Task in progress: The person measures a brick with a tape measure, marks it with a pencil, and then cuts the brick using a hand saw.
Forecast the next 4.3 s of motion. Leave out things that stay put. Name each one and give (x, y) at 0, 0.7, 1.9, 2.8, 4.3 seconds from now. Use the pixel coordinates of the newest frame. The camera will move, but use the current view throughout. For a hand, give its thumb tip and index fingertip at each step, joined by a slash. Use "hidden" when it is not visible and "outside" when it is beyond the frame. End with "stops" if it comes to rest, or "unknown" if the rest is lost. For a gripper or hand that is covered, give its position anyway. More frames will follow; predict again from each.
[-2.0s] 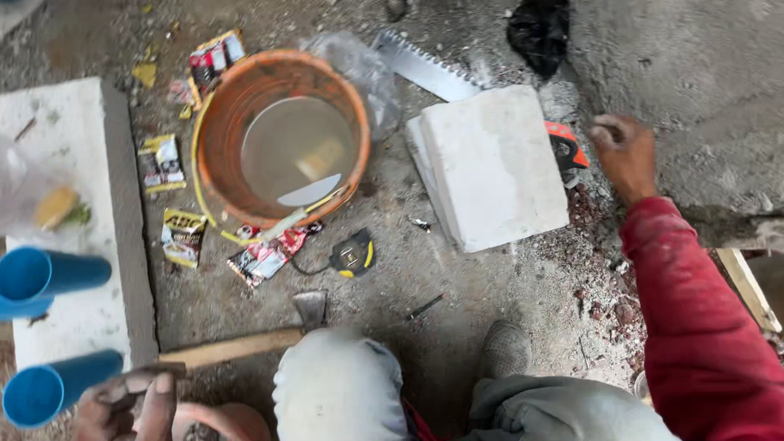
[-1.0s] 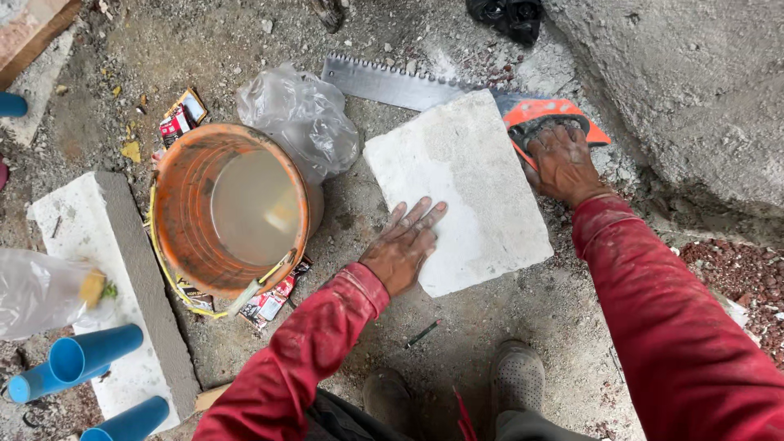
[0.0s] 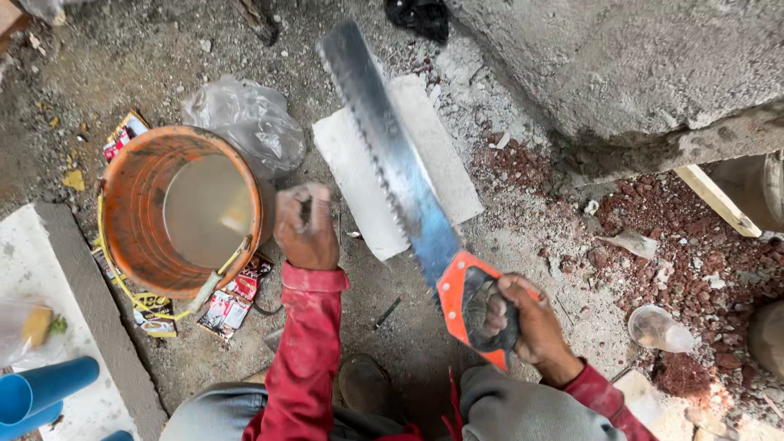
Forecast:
hand saw with orange handle: (423, 220) (402, 218) (424, 226) (422, 225) (439, 218)
left hand: (321, 189)/(318, 194) (447, 253)/(438, 222) (397, 183)/(387, 142) (406, 211)/(385, 146) (420, 214)/(404, 148)
right hand: (505, 277)/(499, 282) (500, 292)/(489, 279) (523, 278)/(508, 285) (505, 207)/(503, 200) (407, 93)/(415, 87)

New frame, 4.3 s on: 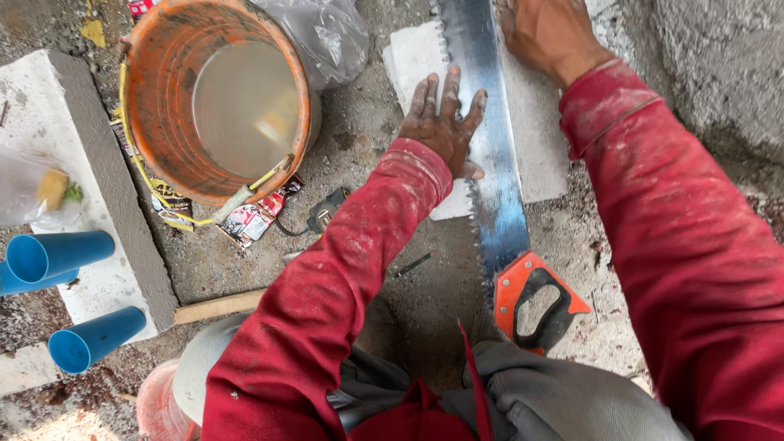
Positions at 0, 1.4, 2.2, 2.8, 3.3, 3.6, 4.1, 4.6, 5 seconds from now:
hand saw with orange handle: (497, 184) (433, 210) (442, 182) (446, 182) (445, 183) (445, 185) (442, 186) (445, 195) (446, 196)
thin marking nail: hidden hidden hidden hidden hidden hidden hidden (489, 89) (441, 29)
left hand: (481, 176)/(483, 89) (408, 128)/(355, 60) (443, 108)/(390, 54) (445, 111)/(391, 70) (445, 112)/(389, 72) (445, 113)/(387, 60) (442, 114)/(383, 59) (437, 122)/(382, 66) (441, 130)/(391, 74)
right hand: (506, 14)/(517, 8) (495, 266)/(504, 260) (500, 262)/(510, 262) (507, 260)/(516, 260) (508, 261)/(517, 260) (508, 260)/(517, 259) (505, 262)/(515, 265) (489, 100)/(490, 104) (453, 35)/(455, 40)

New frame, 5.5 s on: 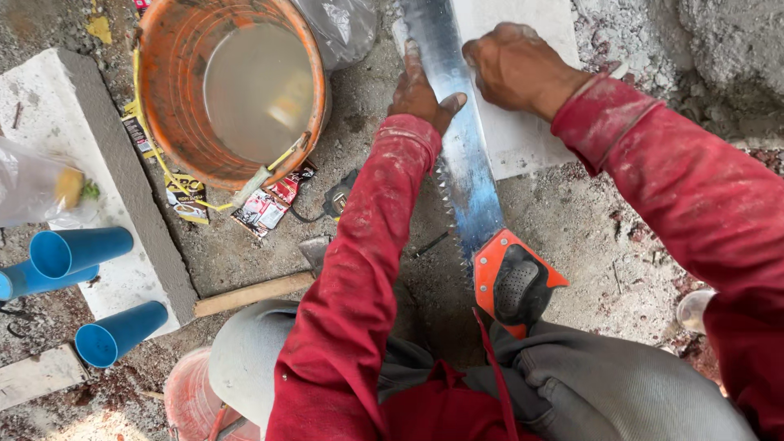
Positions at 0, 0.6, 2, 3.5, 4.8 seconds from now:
hand saw with orange handle: (468, 178) (466, 180) outside outside (497, 49)
white lightweight brick: (500, 92) (500, 92) (399, 9) outside outside
thin marking nail: (497, 107) (552, 217) (505, 218) hidden hidden
left hand: (461, 101)/(402, 47) (459, 94)/(398, 33) (361, 87)/(310, 65) outside (458, 2)/outside
right hand: (485, 69)/(476, 61) (556, 249)/(542, 230) (554, 101)/(565, 103) (522, 92)/(538, 93) (501, 180)/(510, 169)

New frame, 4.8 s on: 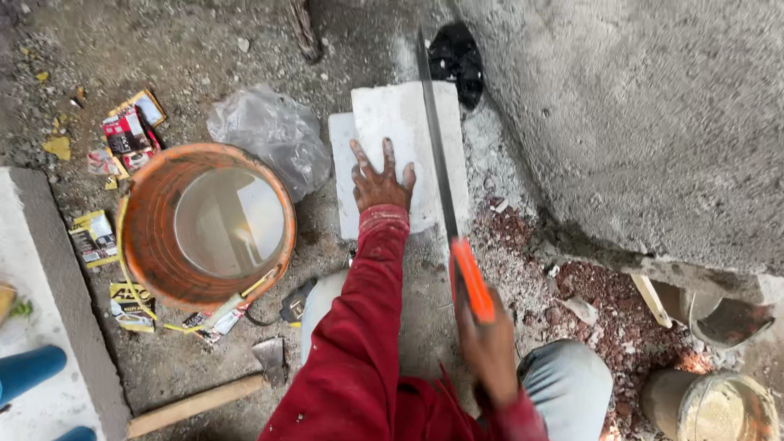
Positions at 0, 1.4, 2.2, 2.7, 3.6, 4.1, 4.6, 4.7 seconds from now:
hand saw with orange handle: (446, 202) (433, 201) (429, 159) (439, 251) (426, 190) (428, 192) (435, 196) (449, 249)
white lightweight brick: (408, 153) (397, 145) (401, 148) (399, 140) (397, 133) (398, 141) (405, 145) (405, 144)
left hand: (410, 165)/(386, 139) (402, 159)/(378, 134) (405, 166)/(382, 139) (407, 145)/(379, 119) (407, 140)/(380, 114) (409, 153)/(382, 127) stops
right hand: (462, 295)/(466, 285) (457, 319)/(461, 313) (439, 254)/(441, 248) (455, 363)/(463, 343) (443, 298)/(445, 295) (443, 294)/(448, 284) (454, 312)/(455, 304) (463, 340)/(464, 328)

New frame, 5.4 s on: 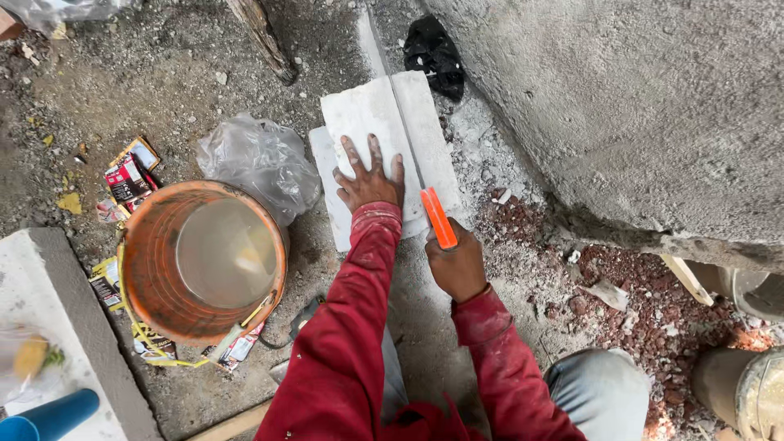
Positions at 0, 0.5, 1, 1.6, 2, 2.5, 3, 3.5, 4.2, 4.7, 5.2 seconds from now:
hand saw with orange handle: (414, 159) (418, 185) (420, 188) (439, 237) (441, 221) (428, 202) (431, 193) (423, 194) (432, 238) (438, 229) (450, 252)
white lightweight brick: (391, 148) (385, 145) (388, 144) (396, 134) (402, 151) (387, 141) (391, 132) (385, 136) (380, 140) (383, 129) (388, 125)
left hand: (398, 160)/(371, 138) (395, 159)/(368, 136) (397, 155)/(369, 133) (408, 143)/(382, 118) (407, 159)/(382, 135) (393, 155)/(367, 132) (399, 144)/(374, 119) (391, 145)/(363, 121) (389, 150)/(363, 128) (392, 144)/(365, 123) (397, 138)/(371, 117)
right hand: (437, 256)/(439, 253) (437, 273)/(439, 271) (443, 283)/(446, 283) (466, 360)/(467, 350) (461, 321)/(461, 315) (453, 289)/(456, 293) (453, 287)/(456, 288) (456, 295)/(456, 293) (464, 346)/(466, 333) (470, 331)/(468, 314) (474, 347)/(476, 337)

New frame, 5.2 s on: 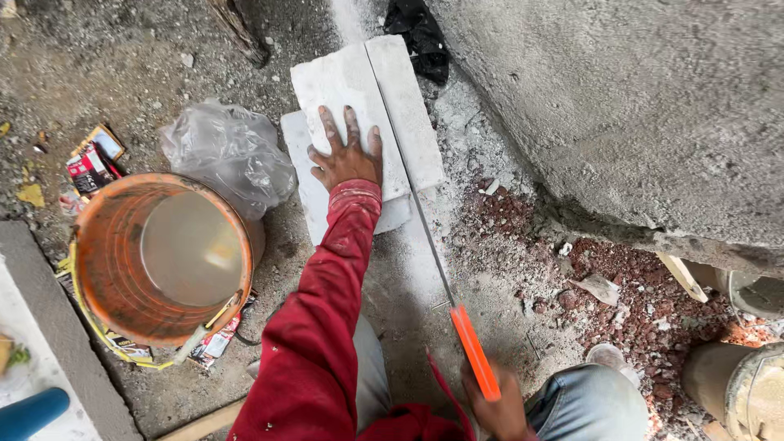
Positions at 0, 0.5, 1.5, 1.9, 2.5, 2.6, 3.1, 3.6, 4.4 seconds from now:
hand saw with orange handle: (434, 251) (438, 282) (424, 257) (431, 236) (423, 213) (427, 215) (436, 237) (416, 190) (413, 176)
white lightweight brick: (368, 120) (363, 126) (346, 113) (367, 121) (368, 122) (375, 128) (389, 139) (386, 145) (382, 138)
left hand: (377, 134)/(350, 112) (372, 133)/(342, 110) (356, 122)/(326, 100) (376, 132)/(346, 109) (373, 152)/(351, 126) (379, 156)/(360, 129) (392, 161)/(371, 134) (394, 159)/(368, 130) (386, 151)/(360, 124)
right hand: (457, 349)/(459, 339) (459, 334)/(460, 324) (451, 327)/(456, 321) (459, 343)/(460, 332) (448, 308)/(446, 305) (452, 311)/(448, 303) (457, 341)/(459, 328) (441, 292)/(444, 277) (440, 274)/(441, 266)

